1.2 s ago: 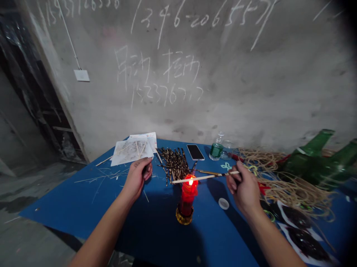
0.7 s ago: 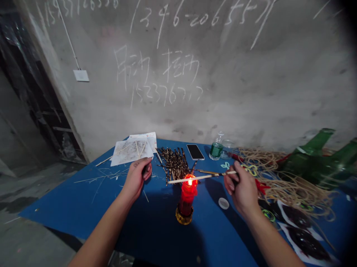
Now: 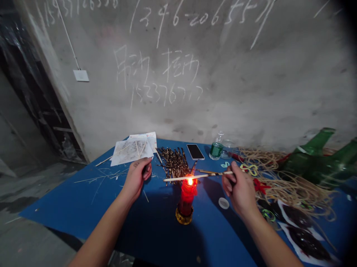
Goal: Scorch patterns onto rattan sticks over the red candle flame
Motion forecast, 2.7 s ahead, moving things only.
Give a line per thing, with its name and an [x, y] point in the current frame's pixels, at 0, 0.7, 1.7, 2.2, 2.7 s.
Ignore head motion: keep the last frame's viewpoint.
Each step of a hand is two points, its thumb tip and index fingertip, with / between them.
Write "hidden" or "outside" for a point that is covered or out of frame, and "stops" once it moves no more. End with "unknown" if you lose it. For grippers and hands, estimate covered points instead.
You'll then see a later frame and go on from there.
partly scorched rattan stick: [199, 177] [196, 177] [192, 179] [190, 179] [196, 178]
right hand: [231, 159]/[233, 183] [229, 161]/[232, 184] [226, 162]/[228, 185] [226, 162]/[226, 185] [229, 161]/[231, 183]

